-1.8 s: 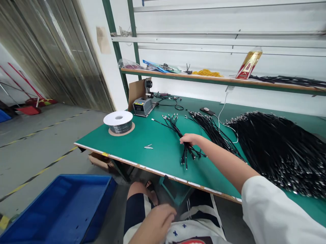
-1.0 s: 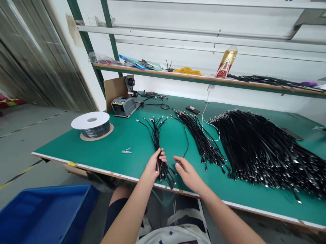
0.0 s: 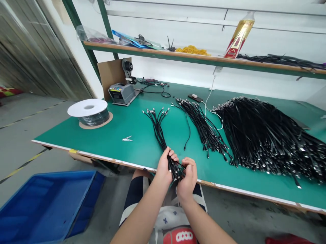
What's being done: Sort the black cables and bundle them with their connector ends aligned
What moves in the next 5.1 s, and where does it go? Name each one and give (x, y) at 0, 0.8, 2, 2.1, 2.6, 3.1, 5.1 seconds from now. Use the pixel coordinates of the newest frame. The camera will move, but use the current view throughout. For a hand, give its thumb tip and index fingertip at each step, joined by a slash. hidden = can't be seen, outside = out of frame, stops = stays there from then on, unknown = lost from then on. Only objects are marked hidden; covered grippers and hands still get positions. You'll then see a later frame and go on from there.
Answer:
left hand: (170, 147)/(169, 152) (170, 154)/(174, 161) unknown
right hand: (190, 165)/(182, 165) (181, 163)/(177, 168) (186, 163)/(182, 157) (185, 162)/(181, 157) (182, 167)/(177, 163) (182, 176)/(179, 169) (174, 172)/(168, 169)

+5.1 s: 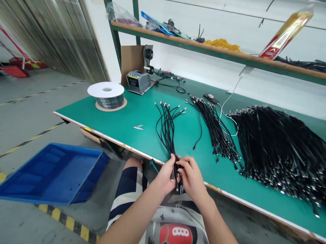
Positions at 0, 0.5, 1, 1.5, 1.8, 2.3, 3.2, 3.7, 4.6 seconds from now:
small bundle of black cables: (170, 141) (169, 140) (168, 140) (177, 156) (180, 168) (176, 166) (173, 153) (175, 154) (174, 149)
right hand: (181, 168)/(176, 164) (172, 192)/(174, 169) (175, 177)/(178, 162) (176, 164)/(170, 167) (174, 145)/(172, 146) (175, 146)/(169, 152) (189, 184)/(180, 186) (189, 179)/(187, 186) (187, 184)/(183, 185)

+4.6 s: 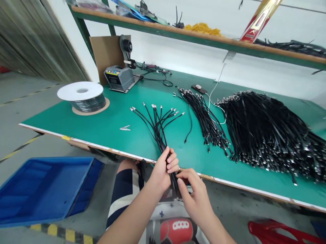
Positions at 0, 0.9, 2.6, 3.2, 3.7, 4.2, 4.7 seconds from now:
small bundle of black cables: (163, 147) (162, 148) (176, 151) (178, 141) (203, 110) hidden hidden
left hand: (170, 145)/(172, 151) (167, 147)/(170, 152) (160, 107)/(159, 111) (172, 107)/(168, 109) (188, 89)/(187, 94) (194, 119)/(185, 122) (202, 114)/(201, 115)
right hand: (180, 180)/(176, 181) (169, 193)/(170, 179) unknown

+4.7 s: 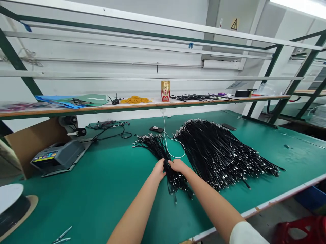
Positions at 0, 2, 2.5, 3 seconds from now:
medium bundle of black cables: (168, 164) (155, 177) (153, 171) (157, 178)
left hand: (165, 159)/(165, 160) (154, 191)/(153, 187) unknown
right hand: (168, 161)/(171, 167) (156, 183)/(161, 184) (147, 186)/(156, 177) (150, 183)/(152, 184)

